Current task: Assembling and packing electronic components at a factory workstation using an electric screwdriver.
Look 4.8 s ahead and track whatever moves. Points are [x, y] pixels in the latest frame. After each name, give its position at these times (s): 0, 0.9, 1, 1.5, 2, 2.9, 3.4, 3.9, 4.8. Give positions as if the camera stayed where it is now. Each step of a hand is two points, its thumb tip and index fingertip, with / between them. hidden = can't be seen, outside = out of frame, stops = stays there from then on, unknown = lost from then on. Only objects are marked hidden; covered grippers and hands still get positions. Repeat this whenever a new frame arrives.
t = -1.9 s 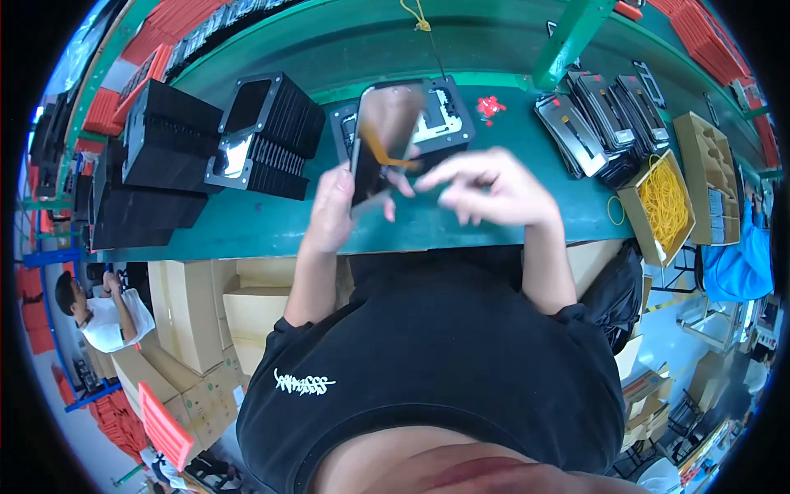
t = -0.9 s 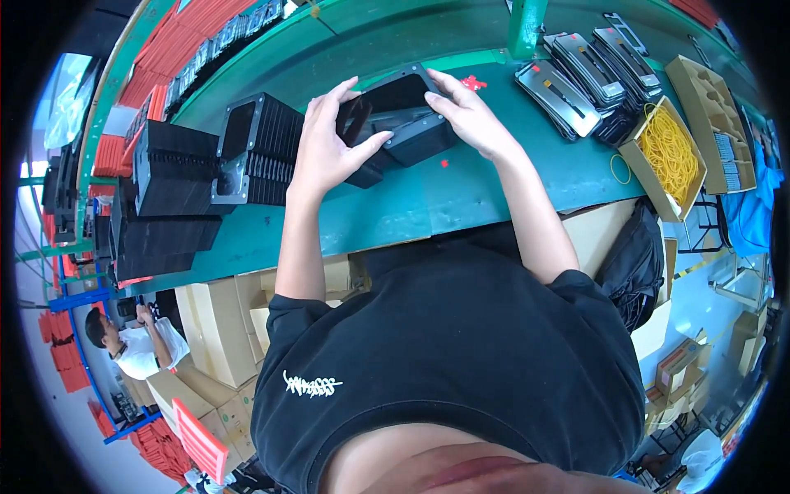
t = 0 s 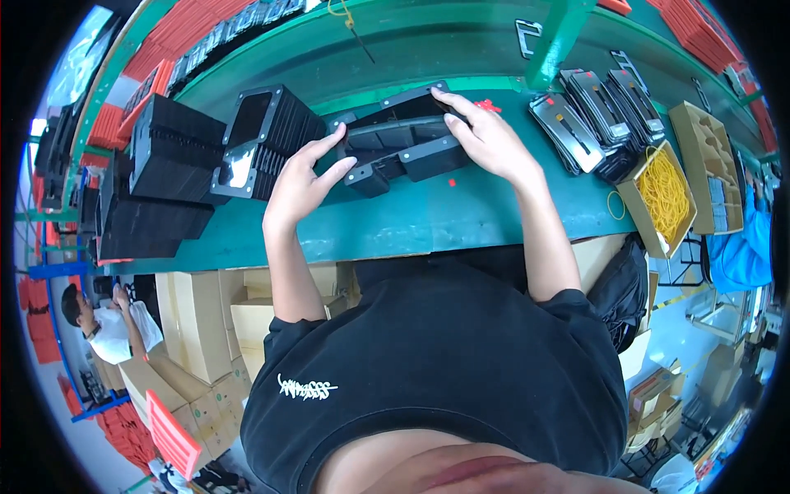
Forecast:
phone screen panel: [397, 131] [392, 124] [392, 126] [392, 125] [242, 140] [241, 143] [241, 148] [239, 141] [238, 142]
black fixture tray: [399, 133] [399, 133] [399, 133] [401, 126] [248, 141] [244, 144] [243, 150] [240, 143] [239, 144]
thin black tool on yellow cord: [363, 46] [385, 162] [393, 180] [365, 153] [399, 132] hidden hidden [500, 184] [500, 184]
left hand: [351, 165]/[343, 134] [378, 160]/[372, 127] [375, 170]/[367, 134] [371, 172]/[363, 123] [269, 177]/[232, 158] [261, 173]/[225, 158] [253, 172]/[221, 160] [252, 177]/[220, 162] unknown
right hand: [450, 120]/[440, 92] [399, 135]/[408, 175] [415, 178]/[425, 202] [387, 148]/[397, 186] [421, 128]/[412, 136] [357, 324]/[337, 139] [528, 456]/[484, 380] outside/[382, 375] outside/[218, 399]

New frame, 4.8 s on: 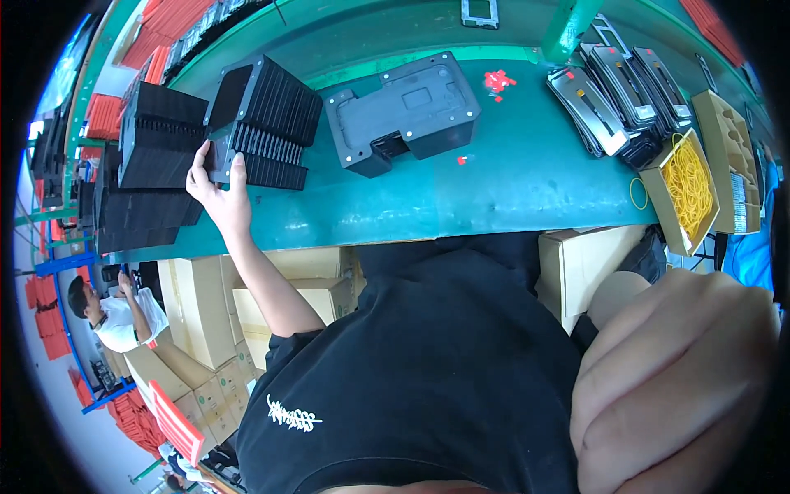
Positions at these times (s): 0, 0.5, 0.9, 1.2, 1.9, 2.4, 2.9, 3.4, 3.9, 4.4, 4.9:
white phone midframe: [479, 11] hidden hidden hidden hidden [422, 2] [411, 4] [331, 113] [370, 87] stops
phone screen panel: hidden hidden hidden hidden hidden hidden hidden [566, 102] [589, 101] [463, 142] [439, 208]

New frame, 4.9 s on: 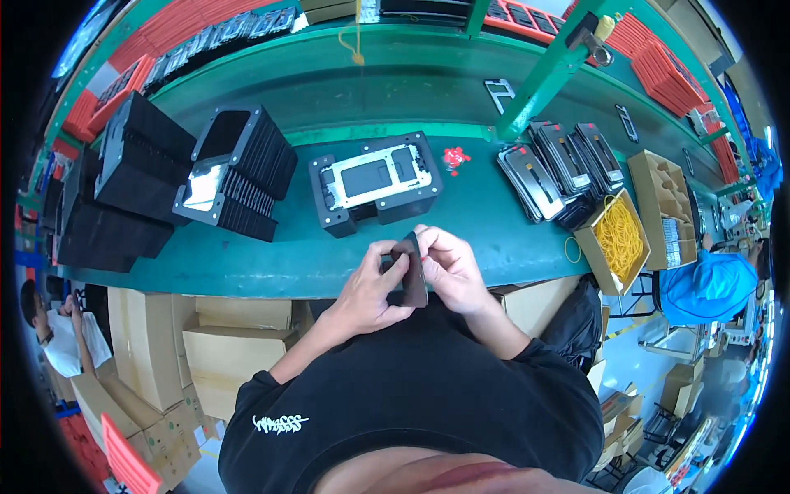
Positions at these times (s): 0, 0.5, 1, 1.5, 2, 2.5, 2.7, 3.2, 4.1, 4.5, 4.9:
thin black tool on yellow cord: [362, 84] [362, 84] [362, 84] [362, 84] [362, 84] [362, 84] [362, 84] [362, 84] [373, 213] [359, 224] [364, 215]
phone screen panel: [412, 270] [352, 221] [358, 172] [392, 159] [396, 166] [389, 170] [390, 167] [372, 172] [363, 176] stops
left hand: [412, 299]/[403, 239] [318, 227]/[370, 197] [327, 210]/[351, 173] [377, 186]/[357, 127] [377, 195]/[366, 128] [368, 202]/[353, 138] [364, 199]/[348, 137] [327, 198]/[322, 165] [339, 203]/[342, 171] [354, 224]/[348, 173] [354, 218]/[344, 172]
right hand: [423, 259]/[418, 252] [462, 151]/[458, 149] [441, 172]/[425, 173] [437, 122]/[420, 114] [415, 159]/[400, 129] [406, 170]/[402, 125] [407, 168]/[401, 125] [413, 165]/[404, 124] [396, 212]/[397, 236] [389, 235]/[392, 247] [385, 222]/[387, 237]

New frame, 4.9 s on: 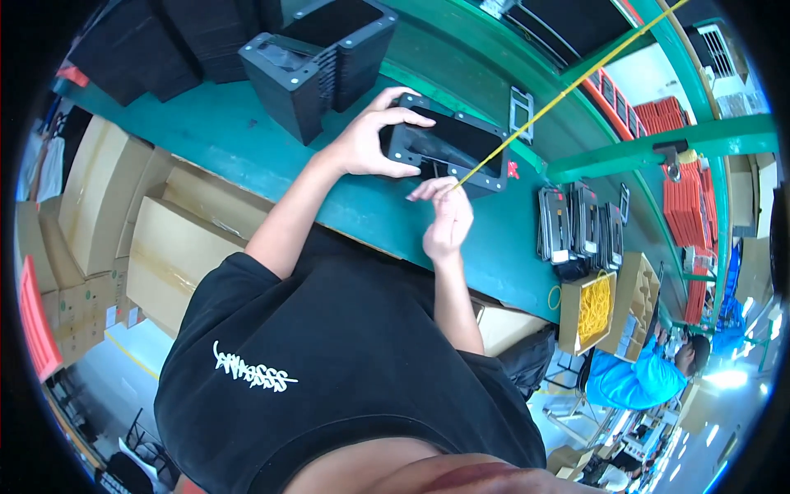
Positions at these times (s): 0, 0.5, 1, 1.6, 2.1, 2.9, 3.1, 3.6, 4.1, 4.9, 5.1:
thin black tool on yellow cord: [436, 174] [498, 176] [559, 154] [455, 100] stops
phone screen panel: [447, 142] [329, 41] [322, 30] [327, 28] [322, 33] [316, 35] [319, 31] stops
black fixture tray: [446, 146] [333, 45] [321, 35] [327, 32] [322, 37] [317, 39] [320, 34] stops
white phone midframe: [521, 114] [521, 114] [521, 114] [497, 99] [482, 91] [447, 145] [444, 141] [474, 152] stops
phone screen panel: [553, 224] [553, 224] [553, 224] [553, 224] [553, 224] [553, 224] [553, 224] [555, 224] [452, 226] [430, 214] [422, 192]
left hand: [410, 170]/[429, 125] [355, 98]/[339, 45] [316, 78]/[288, 40] [312, 76]/[272, 35] [316, 80]/[273, 36] [312, 81]/[270, 35] [301, 75]/[255, 30] [354, 189]/[359, 164] [439, 265]/[453, 201] [413, 223]/[439, 202] [399, 178]/[442, 184]
right hand: [446, 191]/[433, 205] [561, 159]/[533, 182] [591, 135]/[564, 134] [493, 95]/[494, 92] [502, 95]/[507, 97] [454, 148]/[466, 159] [457, 146]/[467, 160] [540, 243]/[549, 234] [465, 246]/[471, 219] [520, 166]/[516, 169] [517, 159]/[516, 160]

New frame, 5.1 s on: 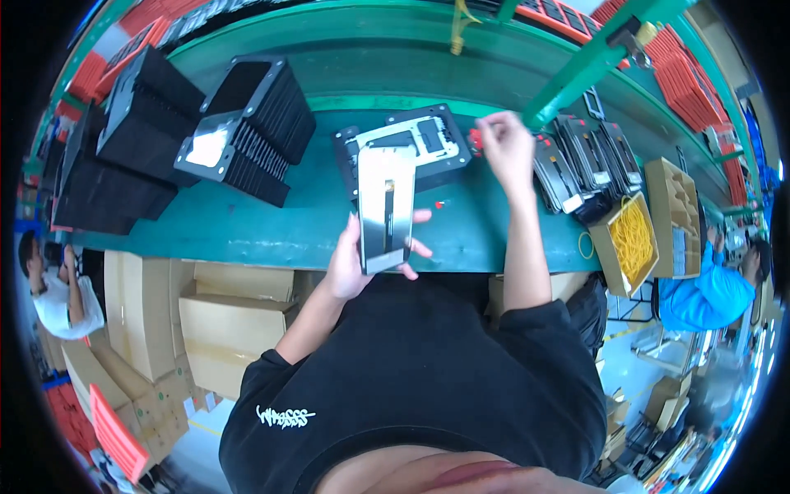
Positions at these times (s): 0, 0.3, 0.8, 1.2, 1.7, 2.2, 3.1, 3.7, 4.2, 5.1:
thin black tool on yellow cord: [399, 97] [399, 97] [399, 97] [399, 97] [399, 97] [399, 97] [399, 97] [333, 180] [402, 186] [414, 169]
phone screen panel: [386, 209] [381, 179] [392, 137] [424, 125] [407, 140] [407, 143] [398, 147] [414, 137] [399, 149] [221, 111]
black fixture tray: [405, 143] [405, 143] [405, 143] [405, 143] [405, 143] [405, 143] [405, 143] [405, 143] [400, 153] [224, 114]
left hand: [355, 208]/[406, 190] [333, 180]/[394, 167] [377, 169]/[366, 108] [402, 155]/[395, 95] [394, 173]/[385, 106] [389, 174]/[383, 110] [357, 179]/[350, 139] [362, 180]/[369, 149] [373, 204]/[371, 154] [236, 155]/[192, 126]
right hand: [481, 125]/[482, 126] [420, 217]/[395, 185] [482, 101]/[468, 101] [462, 109]/[446, 92] [434, 134]/[433, 103] [436, 137]/[435, 104] [441, 142]/[440, 125] [315, 175]/[345, 197] [409, 216]/[410, 229] [440, 162]/[434, 191]

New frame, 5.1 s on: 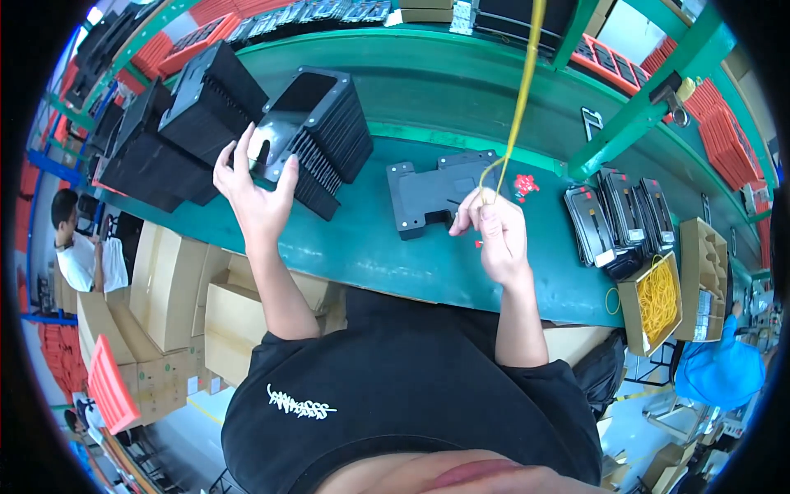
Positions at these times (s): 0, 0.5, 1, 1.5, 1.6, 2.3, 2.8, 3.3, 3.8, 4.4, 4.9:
thin black tool on yellow cord: [459, 205] [437, 112] [415, 42] stops
white phone midframe: [591, 123] [591, 123] [591, 123] [578, 122] [581, 122] [511, 117] [441, 188] stops
phone screen panel: [589, 226] [589, 226] [589, 226] [589, 226] [589, 226] [589, 226] [589, 226] [589, 226] [586, 223] [577, 226] [485, 273]
left hand: [296, 164]/[258, 128] [304, 161]/[289, 134] [388, 130]/[423, 150] [396, 139]/[427, 161] [397, 138]/[427, 160] [395, 134]/[429, 159] [391, 132]/[428, 159] [391, 133]/[427, 161] [380, 134]/[417, 157] [418, 266]/[432, 228] [476, 313]/[478, 247]
right hand: [483, 202]/[475, 228] [512, 201]/[507, 202] [509, 184]/[512, 171] [548, 119]/[562, 118] [560, 123]/[575, 122] [533, 120]/[539, 121] [465, 184]/[474, 176] [453, 188]/[460, 183] [584, 241]/[588, 227] [565, 259]/[572, 242] [494, 271]/[490, 256]

